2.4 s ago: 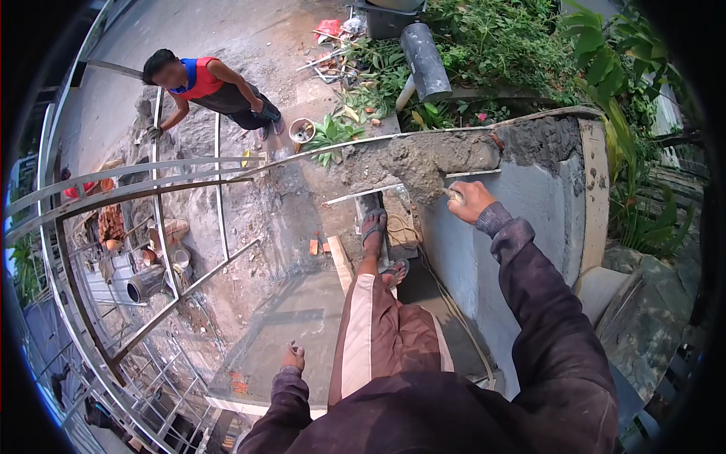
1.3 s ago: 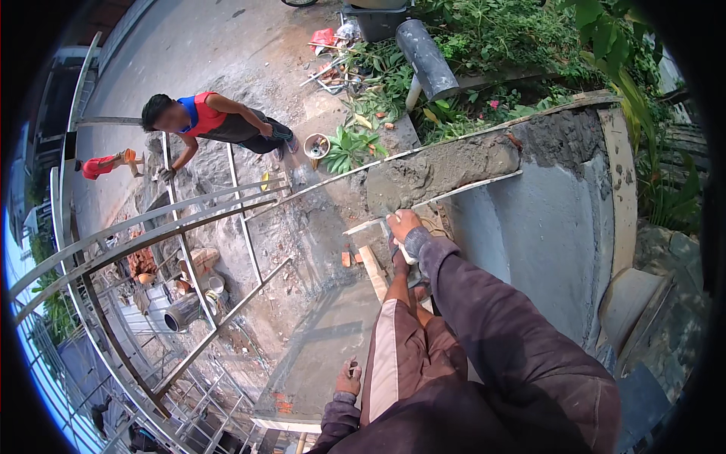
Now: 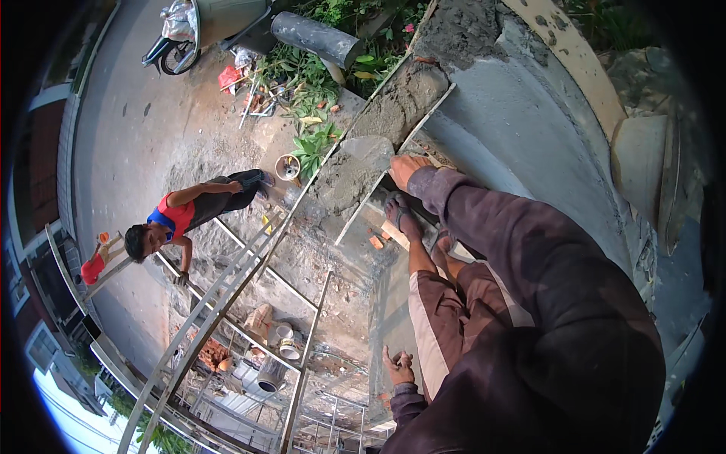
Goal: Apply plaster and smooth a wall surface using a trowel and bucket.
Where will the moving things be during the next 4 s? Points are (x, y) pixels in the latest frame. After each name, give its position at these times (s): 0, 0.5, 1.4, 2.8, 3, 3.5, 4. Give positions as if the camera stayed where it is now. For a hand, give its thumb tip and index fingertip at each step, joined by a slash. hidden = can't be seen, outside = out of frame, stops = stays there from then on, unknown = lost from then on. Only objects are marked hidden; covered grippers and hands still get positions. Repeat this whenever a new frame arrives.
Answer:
metal trowel with pale wooden handle: (375, 157) (376, 166) (358, 212) hidden hidden (655, 210) (667, 219)
left hand: (402, 354)/(386, 348) (388, 345)/(372, 339) (395, 344)/(381, 339) (670, 186)/(668, 145) (654, 181)/(646, 140) (656, 193)/(644, 147) (668, 192)/(641, 141)
right hand: (393, 171)/(400, 167) (380, 175)/(390, 176) (373, 217)/(378, 208) (670, 185)/(667, 178) (647, 210)/(644, 191) (664, 228)/(667, 216) (670, 244)/(667, 249)

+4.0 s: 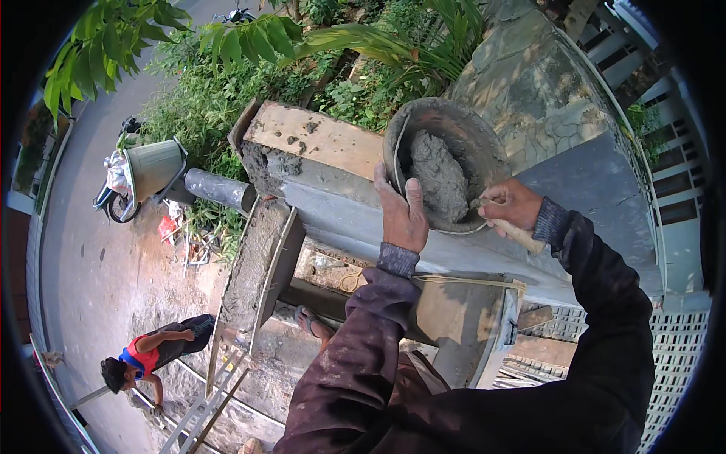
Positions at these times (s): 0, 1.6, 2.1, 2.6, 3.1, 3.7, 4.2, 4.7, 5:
metal trowel with pale wooden handle: (463, 197) (267, 254) (293, 213) (275, 251) (277, 255) (276, 215) (277, 243) (266, 230) (281, 246)
left hand: (415, 182)/(380, 166) outside (313, 448)/(309, 445) (309, 441)/(307, 439) (309, 438)/(308, 435) (306, 436)/(303, 431) (305, 433)/(301, 430) (305, 435)/(298, 433) (298, 434)/(292, 432)
right hand: (483, 212)/(489, 219) (274, 249)/(277, 255) (298, 224)/(306, 223) (282, 253)/(290, 260) (284, 258)/(292, 262) (280, 221)/(289, 226) (279, 246)/(289, 246) (276, 241)/(285, 237) (285, 249)/(294, 246)

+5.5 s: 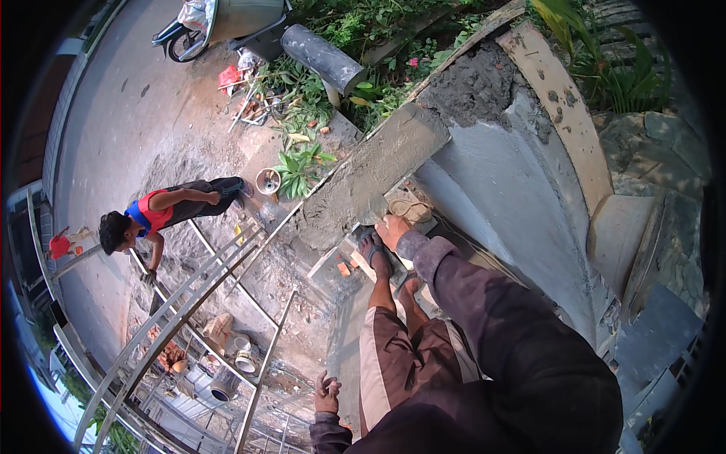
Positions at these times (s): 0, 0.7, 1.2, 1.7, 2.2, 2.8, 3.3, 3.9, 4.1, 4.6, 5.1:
metal trowel with pale wooden handle: (374, 212) (344, 228) (430, 134) (422, 166) (346, 251) (700, 285) (637, 251) (643, 266) (651, 266) (563, 295) (351, 208)
left hand: (334, 381)/(325, 372) (337, 382)/(325, 373) (343, 385)/(332, 373) (348, 388)/(337, 376) (354, 388)/(341, 377) (599, 321)/(599, 282) (625, 281)/(624, 248) (631, 290)/(628, 252) (632, 295)/(623, 250) (395, 263)/(386, 248) (290, 240)/(304, 233)
right hand: (380, 224)/(389, 221) (362, 241)/(365, 234) (433, 150)/(443, 150) (415, 186)/(420, 195) (354, 264)/(364, 256) (680, 329)/(686, 317) (646, 272)/(648, 265) (650, 296)/(651, 286) (662, 301)/(663, 289) (581, 339)/(587, 312) (377, 229)/(374, 214)

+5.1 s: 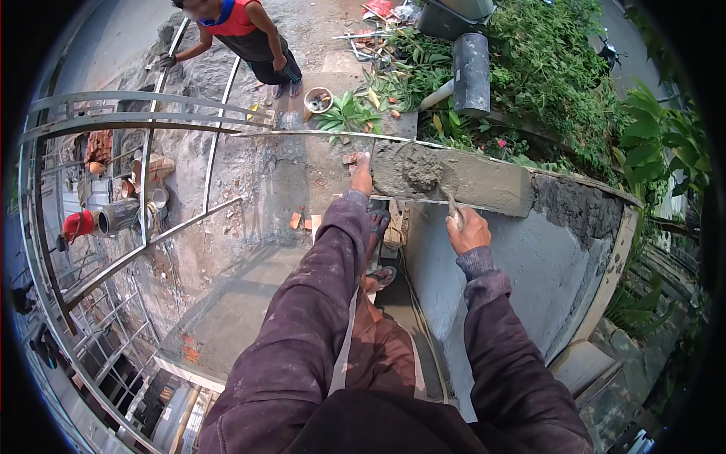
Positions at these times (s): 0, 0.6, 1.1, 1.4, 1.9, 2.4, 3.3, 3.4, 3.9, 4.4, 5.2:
metal trowel with pale wooden handle: (436, 182) (389, 190) (402, 211) (383, 217) (389, 213) (382, 191) (407, 200) (406, 195) (410, 189) (385, 173) (447, 181)
left hand: (338, 153)/(344, 159) (347, 150)/(359, 151) (337, 153)/(355, 154) (337, 156)/(353, 163) (353, 177)/(345, 160) (344, 157)/(348, 158) (349, 136)/(356, 137) (343, 141)/(351, 140) (343, 142)/(357, 143) (326, 141)/(356, 147) (333, 145)/(354, 148)
right hand: (439, 216)/(446, 204) (394, 212)/(399, 211) (403, 234)/(410, 236) (389, 239)/(399, 241) (394, 236)/(403, 237) (393, 219)/(401, 217) (405, 226)/(414, 229) (401, 221)/(409, 223) (403, 210)/(411, 214) (398, 180)/(386, 188) (443, 200)/(449, 205)

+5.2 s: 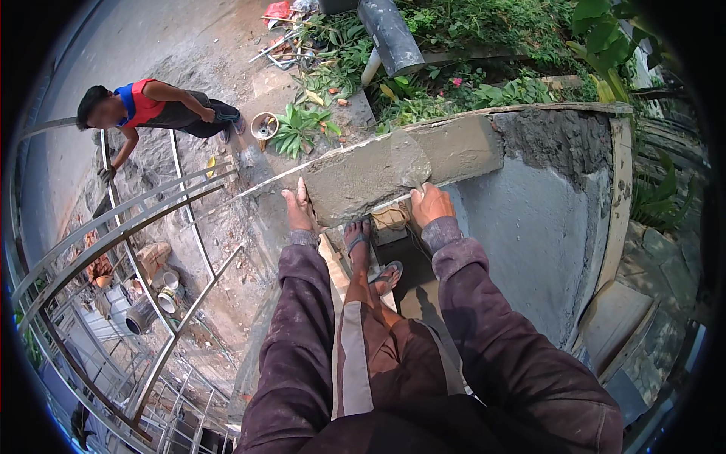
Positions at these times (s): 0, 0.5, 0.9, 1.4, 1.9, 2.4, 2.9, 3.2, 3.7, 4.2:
metal trowel with pale wooden handle: (414, 170) (378, 218) (424, 203) (380, 212) (482, 261) (600, 380) (605, 342) (608, 352) (627, 376) (455, 252)
left hand: (283, 189)/(309, 176) (282, 185)/(309, 175) (290, 191)/(307, 184) (264, 227)/(273, 216) (344, 245)/(360, 216) (570, 323)/(567, 288) (609, 355)/(609, 321) (610, 352)/(610, 314) (596, 359)/(599, 314) (258, 380)/(257, 377)
right hand: (416, 193)/(426, 194) (387, 246)/(397, 239) (426, 216)/(427, 222) (385, 237)/(393, 237) (480, 284)/(485, 282) (579, 410)/(589, 401) (605, 361)/(610, 356) (611, 373)/(610, 368) (624, 402)/(625, 388) (492, 282)/(489, 266)

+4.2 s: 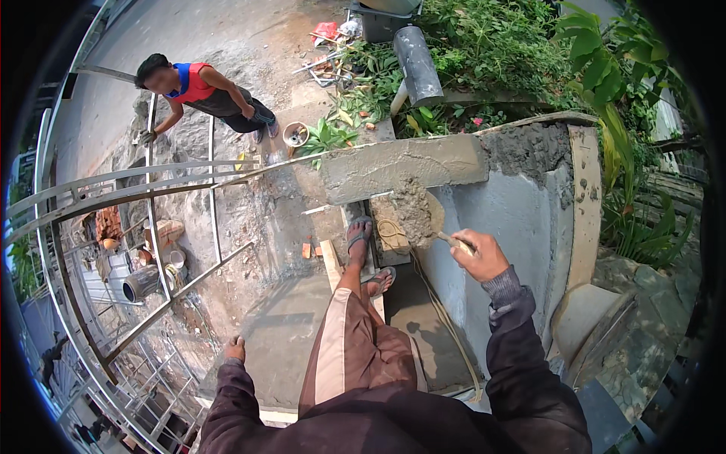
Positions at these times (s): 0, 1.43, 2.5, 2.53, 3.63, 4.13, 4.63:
metal trowel with pale wooden handle: (429, 222) (441, 187) (487, 176) (485, 176) (379, 188) (354, 193) (383, 210)
left hand: (245, 338)/(244, 338) (277, 368)/(277, 364) (274, 360)/(271, 352) (273, 359)/(270, 351) (279, 337)/(274, 327) (286, 339)/(280, 327) (288, 341)/(276, 326)
right hand: (457, 250)/(458, 241) (444, 195)/(443, 204) (478, 187)/(483, 191) (484, 187)/(488, 191) (378, 206)/(386, 209) (355, 203)/(364, 206) (387, 229)/(395, 228)

